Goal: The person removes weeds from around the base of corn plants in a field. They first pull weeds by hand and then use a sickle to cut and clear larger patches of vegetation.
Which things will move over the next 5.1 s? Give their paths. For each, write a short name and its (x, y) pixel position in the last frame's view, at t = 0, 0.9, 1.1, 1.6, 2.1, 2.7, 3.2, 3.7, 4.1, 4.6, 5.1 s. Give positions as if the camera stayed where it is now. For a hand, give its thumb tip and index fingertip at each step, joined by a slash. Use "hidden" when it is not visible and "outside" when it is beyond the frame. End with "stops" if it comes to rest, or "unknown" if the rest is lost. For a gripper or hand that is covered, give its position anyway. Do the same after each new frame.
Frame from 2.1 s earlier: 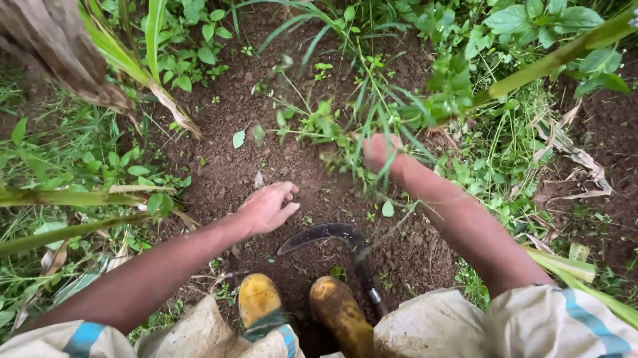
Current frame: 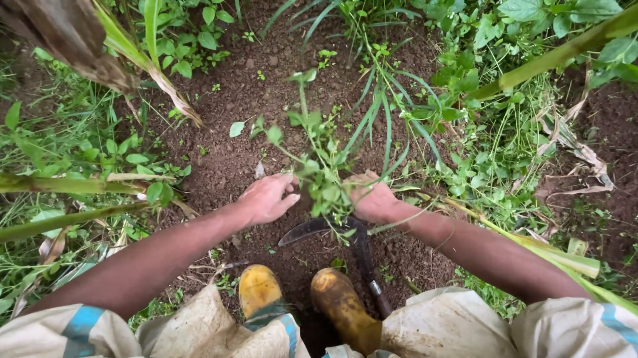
curved sickle with wooden handle: (362, 249) (362, 249) (362, 249) (362, 249) (362, 249) (359, 246) (384, 167) (382, 154) (381, 155) (372, 142) (405, 145)
bunch of leafy weeds and grass: (324, 174) (336, 174) (336, 174) (327, 166) (321, 137) stops
left hand: (293, 199)/(295, 186) (291, 200)/(288, 191) (290, 200)/(286, 191) (292, 201)/(292, 188) (292, 195)/(292, 179) (291, 195)/(291, 180) (279, 168)/(275, 151) (280, 178)/(280, 159) (284, 173)/(285, 157) (298, 149)/(303, 139) (290, 131)/(291, 121)
right hand: (362, 196)/(361, 196) (410, 163)/(409, 162) (402, 164)/(408, 166) (358, 197)/(361, 184) (343, 215)/(350, 212) (354, 233)/(357, 227) (393, 132)/(394, 133) (383, 190)/(394, 189) (365, 213)/(394, 215) (375, 200)/(379, 213) (374, 207)/(384, 217)

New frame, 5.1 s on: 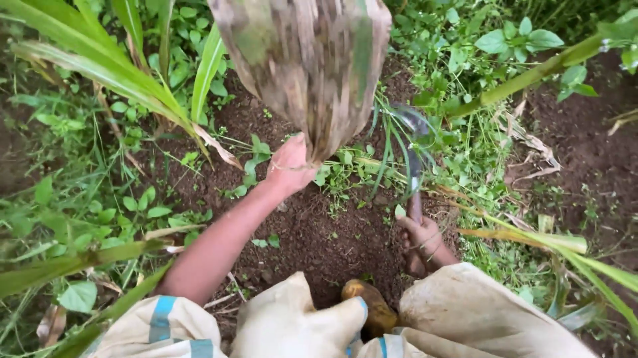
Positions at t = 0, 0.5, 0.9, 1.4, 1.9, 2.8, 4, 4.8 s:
curved sickle with wooden handle: (415, 159) (429, 128) (433, 122) (440, 110) (430, 107) (431, 115) (421, 115) (422, 110)
left hand: (317, 162)/(315, 153) (324, 142)/(317, 128) (392, 152)/(395, 145) (355, 88)/(353, 84) (339, 100)/(336, 105) (339, 102)/(336, 114) (317, 106)/(315, 117) (307, 116)/(303, 117)
right hand: (396, 217)/(406, 225) (410, 194)/(419, 202) (403, 184)/(410, 190) (413, 171)/(421, 174) (405, 171)/(417, 170) (405, 174)/(415, 177) (403, 178)/(410, 177) (404, 170)/(404, 168)

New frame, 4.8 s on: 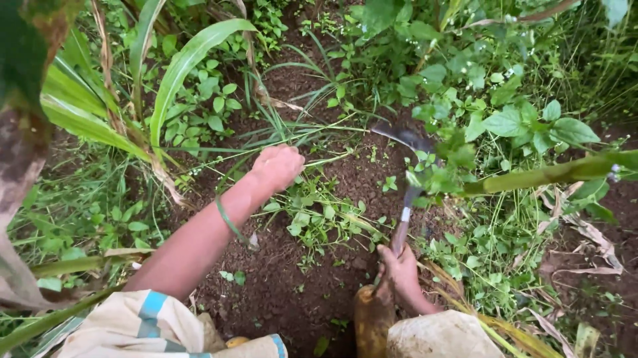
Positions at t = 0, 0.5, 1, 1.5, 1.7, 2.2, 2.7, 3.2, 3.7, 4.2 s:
curved sickle with wooden handle: (416, 184) (425, 172) (410, 166) (431, 169) (404, 167) (413, 158) (414, 148) (401, 147) (393, 159) (414, 155)
right hand: (382, 245)/(385, 242) (380, 231)/(389, 234) (376, 229)/(386, 228) (380, 224)/(388, 223) (373, 231)/(383, 227) (372, 216)/(381, 217) (370, 213)/(383, 212) (369, 220)/(382, 216) (370, 225)/(378, 224) (385, 213)/(395, 217)

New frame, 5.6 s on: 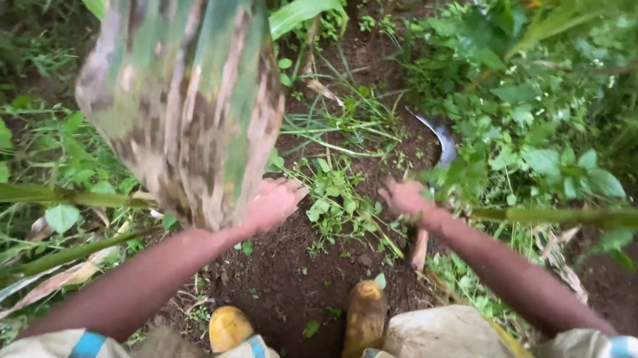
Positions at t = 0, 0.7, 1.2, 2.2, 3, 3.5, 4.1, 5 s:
bunch of leafy weeds and grass: (339, 201) (339, 201) (339, 201) (317, 192) (315, 251) (315, 205) stops
left hand: (295, 208)/(298, 198) (299, 215)/(304, 202) (296, 218)/(299, 205) (295, 230)/(295, 220) (304, 231)/(305, 220) (299, 223)/(299, 209) (291, 221)/(290, 206) (287, 221)/(286, 206)
right hand: (380, 196)/(393, 194) (358, 153)/(387, 105) (372, 137)/(381, 130) (332, 225)/(346, 194) (345, 266)/(343, 246) (331, 203)/(323, 188) (338, 207)/(341, 206) (342, 204)/(338, 197)

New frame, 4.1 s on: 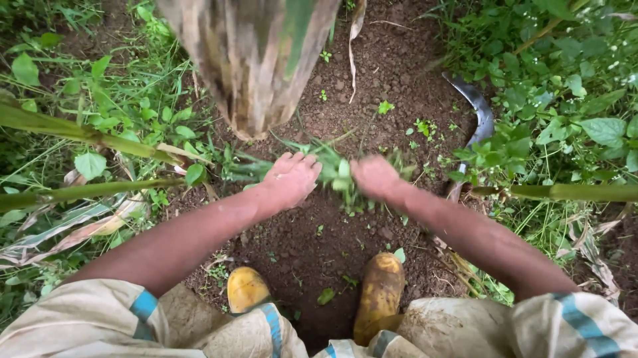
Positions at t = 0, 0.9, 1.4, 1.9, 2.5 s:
bunch of leafy weeds and grass: (337, 174) (337, 177) (330, 155) (354, 119) (343, 134)
left hand: (313, 188)/(313, 173) (308, 188)/(308, 172) (306, 182)/(308, 160) (316, 172)/(322, 141) (317, 181)/(326, 153)
right hand: (362, 178)/(364, 178) (366, 176)/(361, 168) (356, 157)/(345, 142) (384, 115)/(384, 102) (377, 135)/(371, 121)

